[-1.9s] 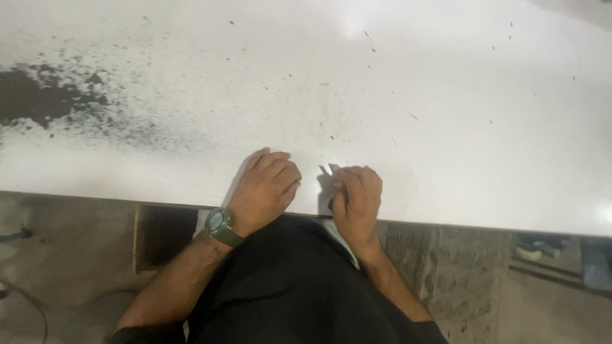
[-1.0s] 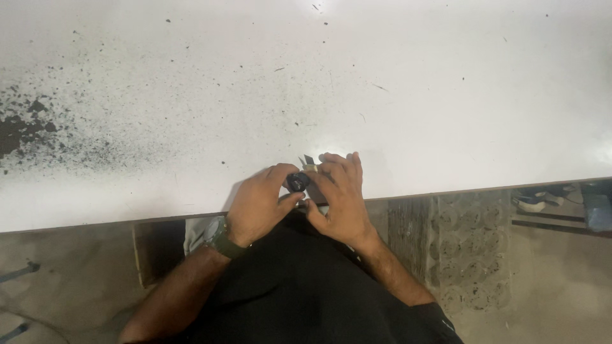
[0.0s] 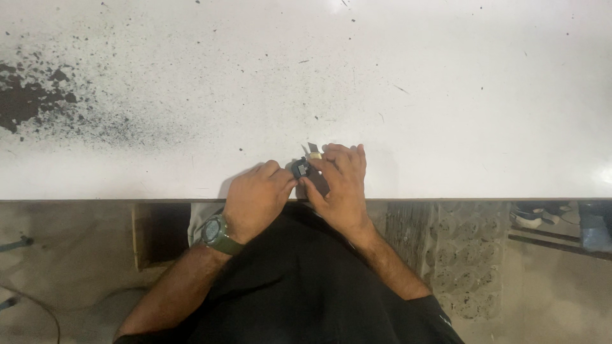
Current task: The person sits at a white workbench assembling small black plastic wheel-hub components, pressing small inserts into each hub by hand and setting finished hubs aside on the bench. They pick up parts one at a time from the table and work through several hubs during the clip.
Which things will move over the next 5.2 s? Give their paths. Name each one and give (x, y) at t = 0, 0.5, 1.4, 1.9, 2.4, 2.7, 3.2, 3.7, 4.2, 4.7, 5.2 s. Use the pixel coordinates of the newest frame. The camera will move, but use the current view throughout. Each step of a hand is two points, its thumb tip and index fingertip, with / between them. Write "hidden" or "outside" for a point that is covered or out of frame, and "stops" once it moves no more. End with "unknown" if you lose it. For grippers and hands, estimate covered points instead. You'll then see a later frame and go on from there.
black plastic hub: (301, 169) (278, 172) (277, 172) (278, 173) (279, 175) (279, 175) (279, 174) (280, 171) (286, 185) (302, 208) (292, 193)
small blade with taped handle: (314, 152) (295, 150) hidden hidden hidden hidden hidden (292, 155) (288, 164) (310, 181) (308, 177)
left hand: (296, 185)/(288, 178) (268, 197)/(262, 192) (270, 188)/(266, 179) (270, 190)/(270, 181) (270, 186)/(267, 179) (270, 188)/(270, 180) (269, 187)/(268, 180) (275, 184)/(277, 161) (271, 190)/(272, 185) (280, 215)/(280, 194) (282, 212)/(279, 195)
right hand: (304, 181)/(310, 163) (282, 187)/(289, 160) (289, 193)/(291, 186) (286, 193)/(287, 185) (287, 195)/(288, 189) (287, 199)/(288, 197) (286, 193)/(286, 190) (285, 184)/(287, 164) (291, 195)/(286, 176) (309, 210)/(304, 193) (296, 201)/(296, 186)

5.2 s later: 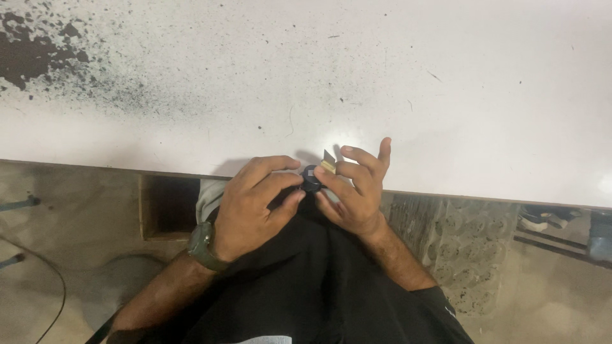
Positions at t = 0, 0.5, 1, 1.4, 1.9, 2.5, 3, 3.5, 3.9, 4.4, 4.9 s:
black plastic hub: (312, 179) (308, 176) (305, 177) (302, 176) (295, 178) (297, 172) (296, 176) (298, 174) (299, 172) (301, 169) (312, 176)
small blade with taped handle: (328, 163) (325, 158) (320, 162) (319, 162) (309, 165) (315, 161) (309, 161) (311, 157) (313, 157) (316, 155) (325, 156)
left hand: (300, 198)/(299, 180) (294, 190)/(292, 175) (289, 180)/(285, 175) (288, 177)/(285, 175) (281, 167)/(279, 163) (280, 176)/(278, 176) (288, 180)/(287, 177) (284, 175)/(284, 167) (281, 174)/(280, 172) (285, 170)/(283, 167) (311, 192)/(310, 162)
right hand: (313, 187)/(316, 172) (307, 183)/(314, 168) (302, 186)/(313, 171) (299, 186)/(311, 171) (294, 190)/(300, 174) (295, 182)/(305, 167) (296, 187)/(301, 172) (299, 184)/(305, 168) (300, 183)/(307, 167) (302, 180)/(309, 165) (322, 190)/(325, 165)

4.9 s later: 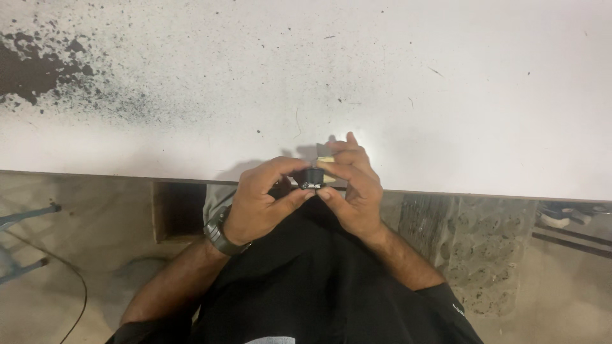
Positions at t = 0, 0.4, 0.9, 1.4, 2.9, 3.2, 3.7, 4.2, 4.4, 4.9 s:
black plastic hub: (313, 178) (312, 187) (311, 189) (308, 190) (311, 193) (313, 193) (311, 193) (313, 193) (306, 172) (298, 113)
small blade with taped handle: (325, 157) (339, 215) (332, 213) (330, 212) (329, 216) (327, 217) (326, 213) (327, 215) (343, 196) (345, 154)
left hand: (312, 193)/(309, 163) (310, 201)/(309, 171) (306, 201)/(305, 176) (303, 201)/(301, 176) (309, 202)/(308, 176) (309, 203)/(308, 177) (308, 201)/(305, 175) (309, 201)/(307, 174) (300, 179)/(300, 157) (287, 134)/(278, 102)
right hand: (323, 192)/(325, 166) (333, 214)/(350, 206) (329, 214)/(340, 209) (326, 214)/(336, 208) (332, 221)/(343, 215) (328, 224)/(340, 221) (330, 220)/(338, 214) (329, 218)/(337, 217) (350, 197)/(357, 192) (354, 169)/(345, 165)

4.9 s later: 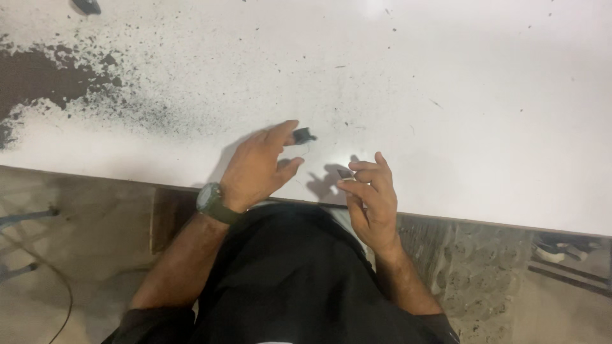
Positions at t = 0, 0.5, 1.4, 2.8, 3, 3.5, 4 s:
black plastic hub: (303, 136) (408, 81) stops
black plastic hub: (87, 5) (87, 5) (310, 182) stops
small blade with taped handle: (345, 176) (336, 171) (328, 171) hidden hidden hidden (336, 174)
left hand: (292, 155)/(285, 124) outside (291, 199)/(295, 189) (303, 193)/(302, 188) (299, 192)/(298, 188) (298, 193)/(300, 188) (294, 190)/(294, 173)
right hand: (353, 191)/(345, 187) (345, 184)/(335, 180) (308, 194)/(322, 180) (314, 203)/(319, 198) (314, 203)/(319, 199) (314, 202)/(315, 203) (324, 197)/(325, 184)

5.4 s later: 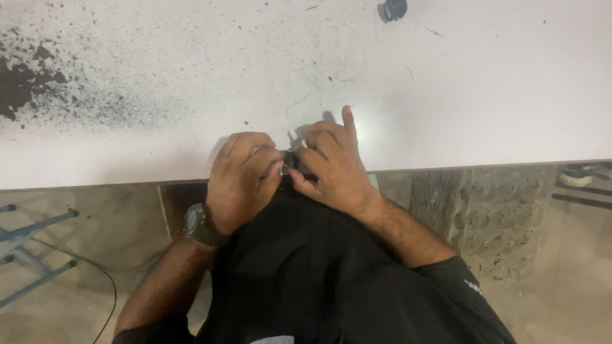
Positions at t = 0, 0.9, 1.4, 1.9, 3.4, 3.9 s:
black plastic hub: (289, 161) (301, 156) (435, 6) stops
small blade with taped handle: (302, 141) (342, 128) (365, 120) (354, 122) (312, 129) (319, 145)
right hand: (292, 172)/(297, 153) (308, 176)/(307, 170) (360, 127)/(365, 117) (356, 131)/(359, 119) (298, 158)/(307, 140) (313, 162)/(310, 153)

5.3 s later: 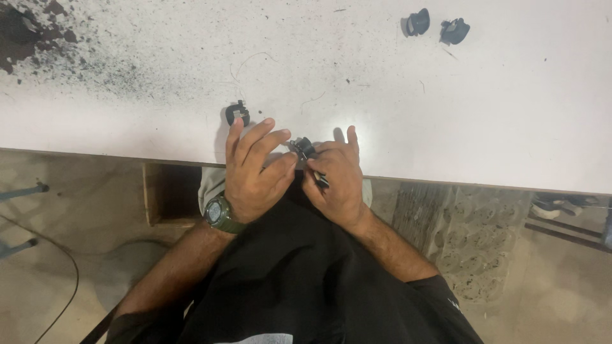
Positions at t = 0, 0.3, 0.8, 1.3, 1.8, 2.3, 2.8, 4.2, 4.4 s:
right hand: (307, 169)/(312, 164) (306, 168)/(311, 165) (306, 169)/(312, 165) (308, 169)/(312, 166) (306, 169)/(311, 167) (311, 167)/(315, 164) (313, 168)/(313, 169) (299, 170)/(308, 149) (302, 171)/(309, 151)

